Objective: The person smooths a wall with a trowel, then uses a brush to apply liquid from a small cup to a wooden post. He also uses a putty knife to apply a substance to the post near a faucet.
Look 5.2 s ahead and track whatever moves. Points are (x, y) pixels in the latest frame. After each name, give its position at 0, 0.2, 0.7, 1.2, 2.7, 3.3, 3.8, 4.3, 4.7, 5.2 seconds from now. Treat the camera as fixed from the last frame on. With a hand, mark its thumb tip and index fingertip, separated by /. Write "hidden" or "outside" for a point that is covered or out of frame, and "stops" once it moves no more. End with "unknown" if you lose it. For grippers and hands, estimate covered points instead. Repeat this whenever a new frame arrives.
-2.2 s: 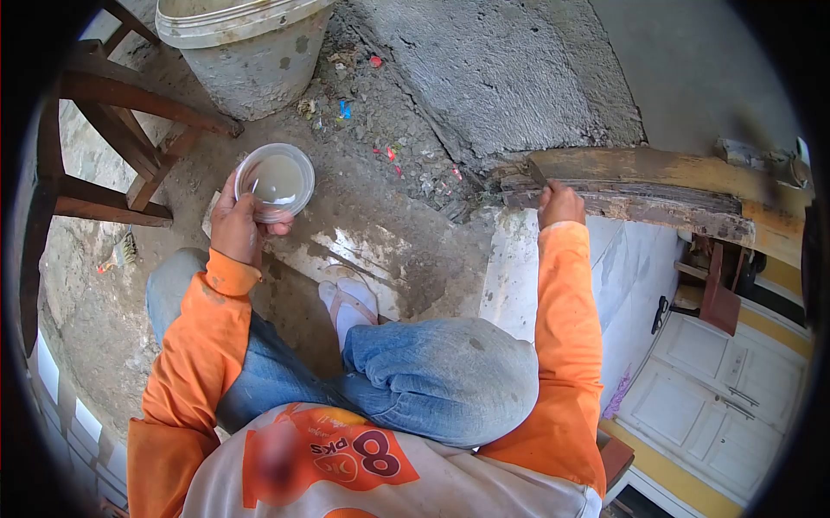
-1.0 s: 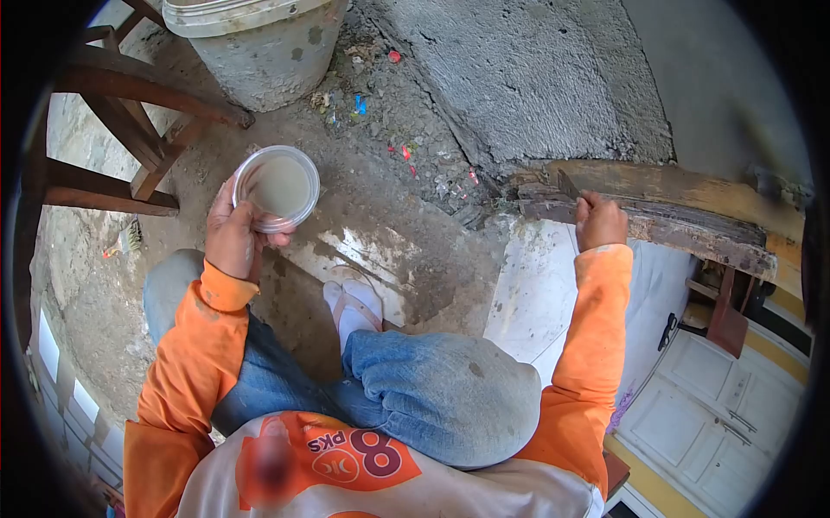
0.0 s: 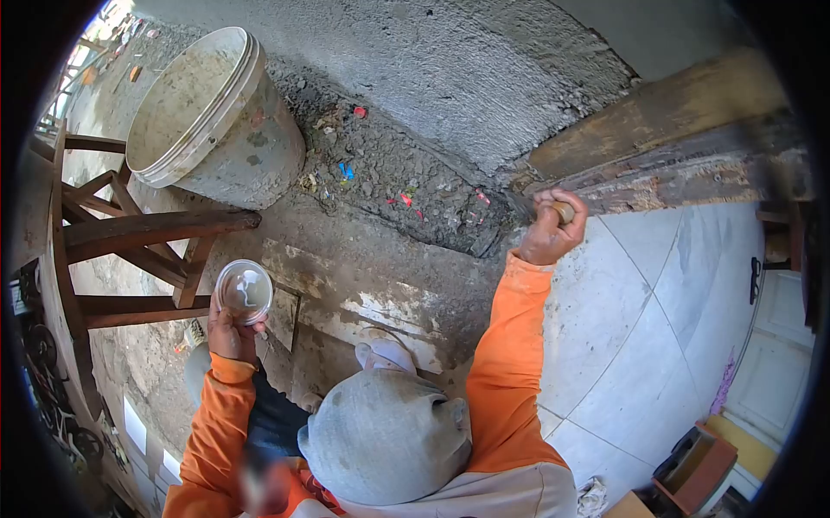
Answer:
small clear plastic cup: (244, 291) (247, 283) (256, 280) (258, 284) (268, 280) (264, 288) (245, 308) (246, 305) stops
wooden-handled putty knife: (539, 207) (526, 184) (524, 181) (521, 178) hidden (523, 203) (513, 246) (503, 202) (501, 197) (499, 190)
left hand: (232, 300)/(232, 274) (230, 288)/(233, 264) (242, 290)/(240, 265) (243, 295)/(241, 271) (254, 294)/(253, 266) (250, 304)/(247, 277) (234, 324)/(232, 293) (234, 320)/(233, 290) (237, 314)/(237, 284) (236, 314)/(237, 284)
right hand: (552, 197)/(553, 191) (559, 175)/(547, 178) (542, 164)/(523, 165) (542, 197)/(524, 185) (550, 188)/(534, 180) (522, 190)/(529, 193) (526, 260)/(533, 248) (506, 202)/(509, 196) (486, 198)/(490, 195) (497, 196)/(505, 196)

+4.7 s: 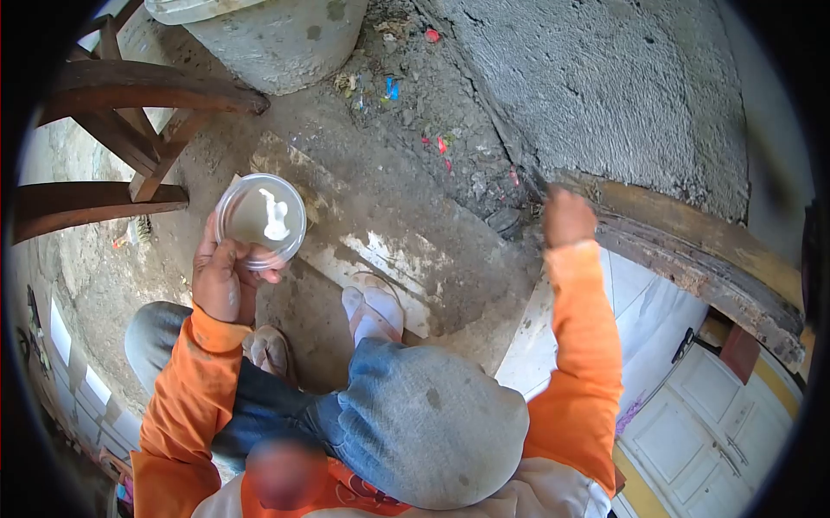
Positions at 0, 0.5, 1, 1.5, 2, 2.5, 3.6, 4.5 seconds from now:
small clear plastic cup: (261, 221) (262, 223) (271, 223) (268, 220) (269, 224) (264, 223) (273, 222) (197, 296)
wooden-handled putty knife: (564, 202) (570, 198) (542, 189) (561, 190) (546, 189) (556, 197) (522, 209) (157, 146)
left hand: (240, 242)/(246, 194) (240, 243)/(246, 195) (246, 245)/(252, 196) (244, 244)/(249, 195) (243, 249)/(247, 197) (241, 243)/(246, 194) (245, 241)/(246, 190) (180, 315)/(182, 272)
right hand: (553, 196)/(554, 194) (568, 203)/(570, 204) (553, 196)/(553, 194) (561, 189)/(562, 197) (551, 200)/(554, 198) (564, 203)/(566, 198) (526, 227)/(528, 214) (129, 134)/(145, 128)

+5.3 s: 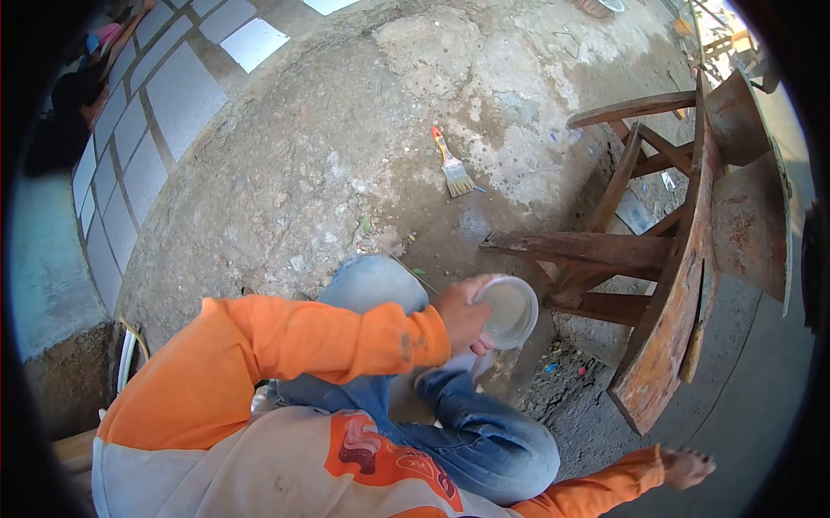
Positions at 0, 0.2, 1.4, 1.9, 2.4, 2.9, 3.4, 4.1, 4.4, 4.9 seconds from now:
small clear plastic cup: (504, 312) (480, 240) (391, 173) (387, 182) (493, 290) (547, 419) (534, 446) (530, 429) stops
paintbrush with red-tipped handle: (451, 164) (451, 164) (442, 145) (468, 152) (539, 324) (559, 431) (531, 448) outside outside outside
left hand: (485, 306)/(499, 279) (455, 241)/(476, 209) (378, 169)/(381, 157) (367, 176)/(377, 164) (488, 274)/(499, 265) (547, 415)/(559, 410) (538, 444)/(546, 439) (534, 424)/(543, 422) stops
right hand: (707, 454)/(706, 440) (586, 398)/(580, 393) (436, 150)/(445, 143) (456, 154)/(466, 147) (568, 347)/(571, 343) (580, 452)/(579, 452) (535, 468)/(543, 469) outside outside outside

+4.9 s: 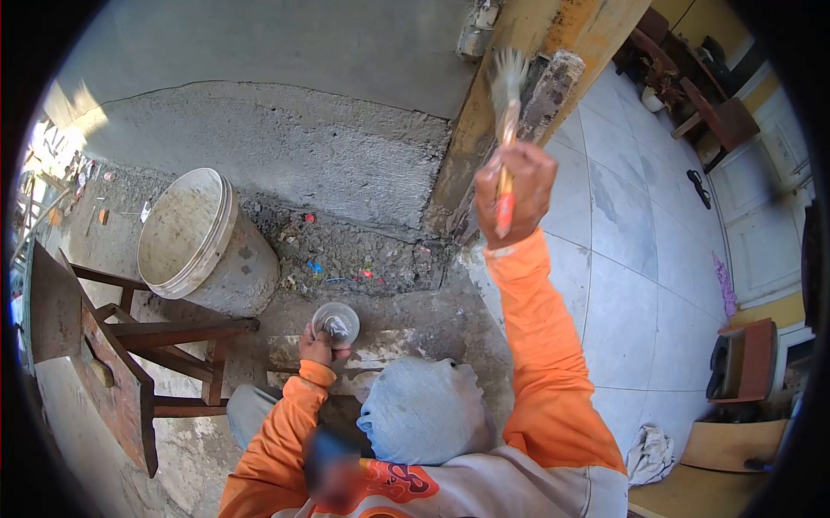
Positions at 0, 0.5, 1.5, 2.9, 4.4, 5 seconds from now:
small clear plastic cup: (335, 325) (334, 325) (320, 340) (352, 333) (334, 326) (333, 332)
paintbrush with red-tipped handle: (507, 136) (487, 166) (441, 236) (370, 325) (478, 168) (433, 244)
left hand: (324, 331)/(325, 314) (321, 331)/(320, 313) (310, 345)/(307, 329) (339, 334)/(336, 316) (321, 331)/(319, 314) (319, 336)/(318, 320)
right hand: (491, 164)/(502, 154) (467, 192)/(472, 181) (426, 251)/(429, 244) (372, 328)/(371, 321) (481, 170)/(486, 164) (430, 253)/(431, 248)

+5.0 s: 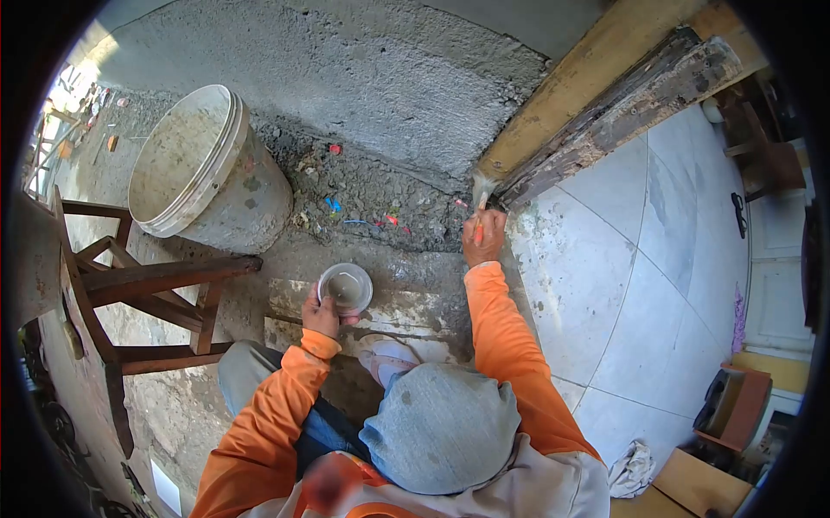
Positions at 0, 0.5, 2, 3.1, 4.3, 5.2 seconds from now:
small clear plastic cup: (345, 290) (343, 282) (347, 276) (300, 336) (292, 495) (246, 474)
paintbrush with red-tipped handle: (481, 205) (472, 221) (476, 240) hidden hidden hidden
left hand: (328, 293)/(329, 274) (329, 284)/(329, 263) (330, 276)/(332, 254) (275, 332)/(282, 305) (235, 482)/(254, 433) (192, 453)/(217, 406)
right hand: (476, 214)/(479, 209) (469, 221)/(473, 218) (485, 240)/(470, 230) unknown

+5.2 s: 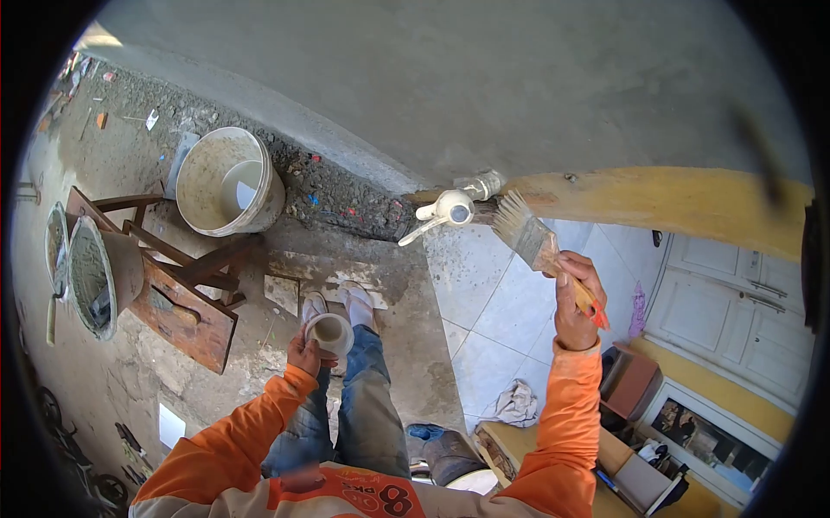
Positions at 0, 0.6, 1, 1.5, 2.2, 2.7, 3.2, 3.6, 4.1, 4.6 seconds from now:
small clear plastic cup: (328, 337) (337, 334) (365, 341) (364, 345) (333, 338) (320, 342) (325, 346) (302, 366) (272, 369) (273, 370)
paintbrush with red-tipped handle: (551, 259) (552, 269) (517, 246) (500, 254) (503, 245) (471, 245) (435, 242) (382, 252) (278, 241) (371, 137)
left hand: (312, 334)/(317, 320) (322, 331)/(327, 315) (352, 338)/(355, 325) (349, 341)/(351, 327) (320, 338)/(325, 324) (311, 340)/(314, 328) (315, 344)/(320, 332) (289, 365)/(295, 349) (257, 364)/(266, 350) (259, 371)/(264, 351)
right hand: (559, 269)/(561, 258) (550, 283)/(558, 272) (500, 258)/(519, 253) (488, 263)/(502, 255) (490, 259)/(501, 252) (456, 250)/(468, 250) (429, 248)/(435, 243) (366, 260)/(372, 253) (277, 240)/(292, 232) (366, 136)/(384, 124)

